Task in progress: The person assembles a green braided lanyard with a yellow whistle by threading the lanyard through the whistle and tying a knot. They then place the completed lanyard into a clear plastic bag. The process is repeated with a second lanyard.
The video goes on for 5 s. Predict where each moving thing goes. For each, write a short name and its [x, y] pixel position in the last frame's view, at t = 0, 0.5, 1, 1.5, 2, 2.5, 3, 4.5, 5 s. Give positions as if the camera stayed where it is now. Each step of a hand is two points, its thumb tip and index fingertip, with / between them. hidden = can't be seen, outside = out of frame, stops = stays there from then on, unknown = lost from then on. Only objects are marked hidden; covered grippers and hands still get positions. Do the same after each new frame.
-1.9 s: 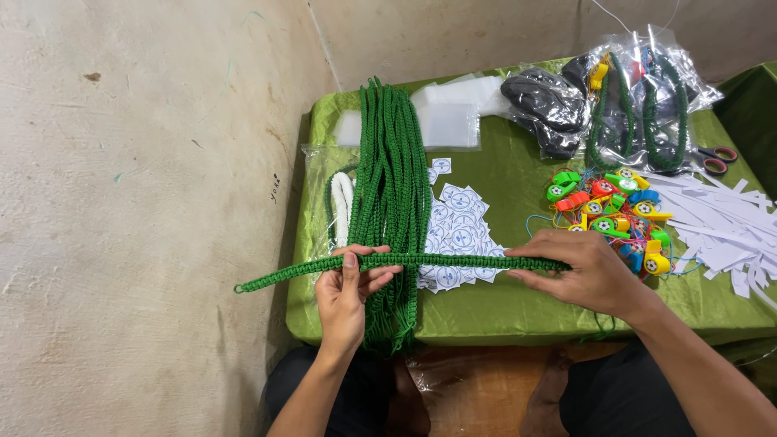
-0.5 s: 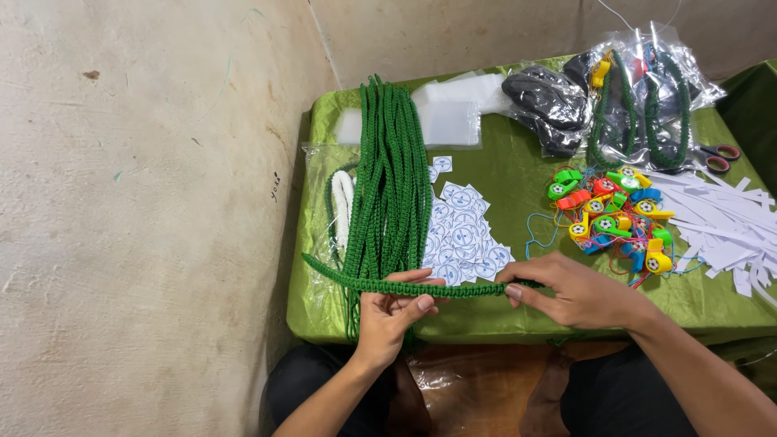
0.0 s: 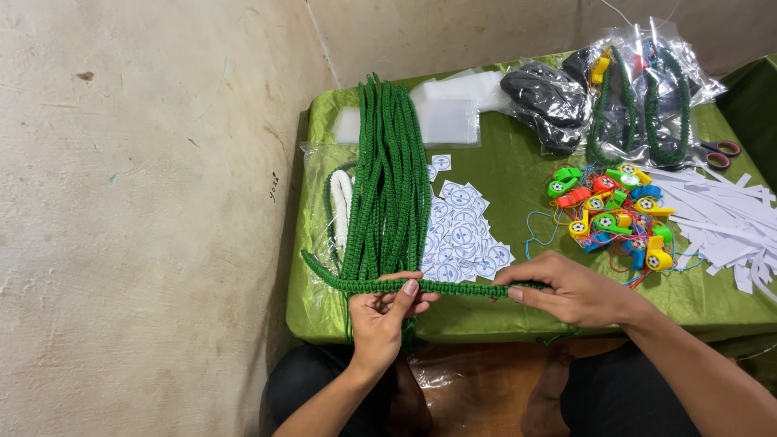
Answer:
green braided lanyard: [443, 288] [443, 289] [443, 289] [438, 288] [439, 285] [438, 285] [438, 282] [435, 270] [424, 260]
left hand: [415, 288]/[423, 278] [415, 291]/[423, 280] [412, 290]/[421, 280] [407, 286]/[416, 279] [407, 285]/[414, 275] [408, 287]/[414, 276] [404, 285]/[413, 275] [389, 276]/[394, 263] [333, 265]/[346, 242]
right hand: [513, 294]/[499, 294] [508, 292]/[502, 299] [506, 295]/[487, 292] [503, 310]/[493, 303] [495, 303]/[481, 280] [500, 295]/[479, 285] [495, 303]/[479, 278] [519, 273]/[505, 270] [552, 233]/[554, 257]

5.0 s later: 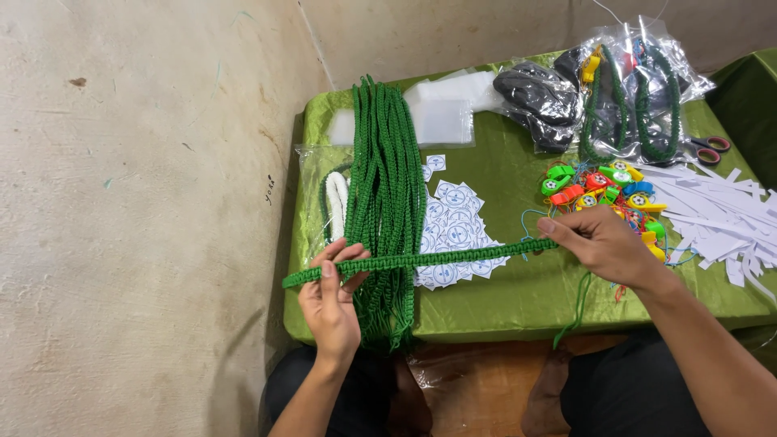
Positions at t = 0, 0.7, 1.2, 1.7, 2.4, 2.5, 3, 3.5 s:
green braided lanyard: [419, 259] [371, 296] [386, 296] stops
orange-red whistle with cord: [566, 195] [566, 195] [566, 195] [559, 216] [538, 232] stops
tangled bunch of colorful whistles: [606, 199] [606, 199] [613, 208] [609, 213] [604, 218] [605, 218] [606, 201] [619, 205]
left hand: [328, 264]/[341, 242] [360, 279]/[391, 287] [380, 294]/[414, 294] stops
right hand: [546, 229]/[548, 253] [563, 234]/[567, 237] [529, 243]/[532, 236] [494, 293]/[489, 282] [470, 372]/[457, 363] [473, 344]/[469, 340] [586, 245]/[573, 228] [544, 234]/[546, 223]

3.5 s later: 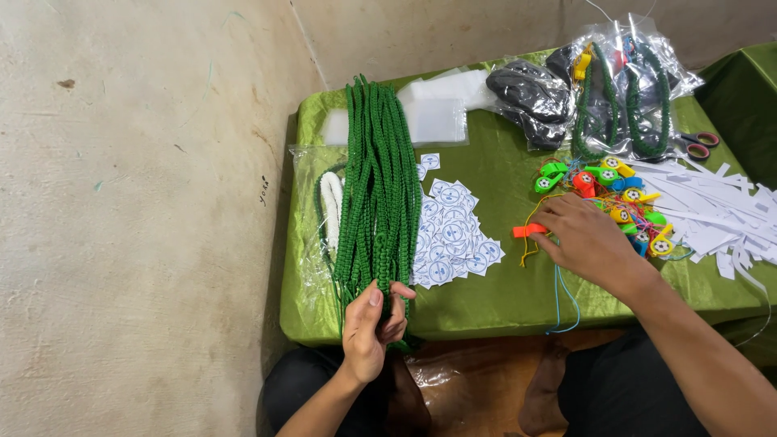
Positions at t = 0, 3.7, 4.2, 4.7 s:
orange-red whistle with cord: [529, 229] hidden hidden [524, 33]
left hand: [377, 293]/[412, 295] [389, 306]/[392, 321] [401, 310]/[387, 321] [406, 313]/[385, 320]

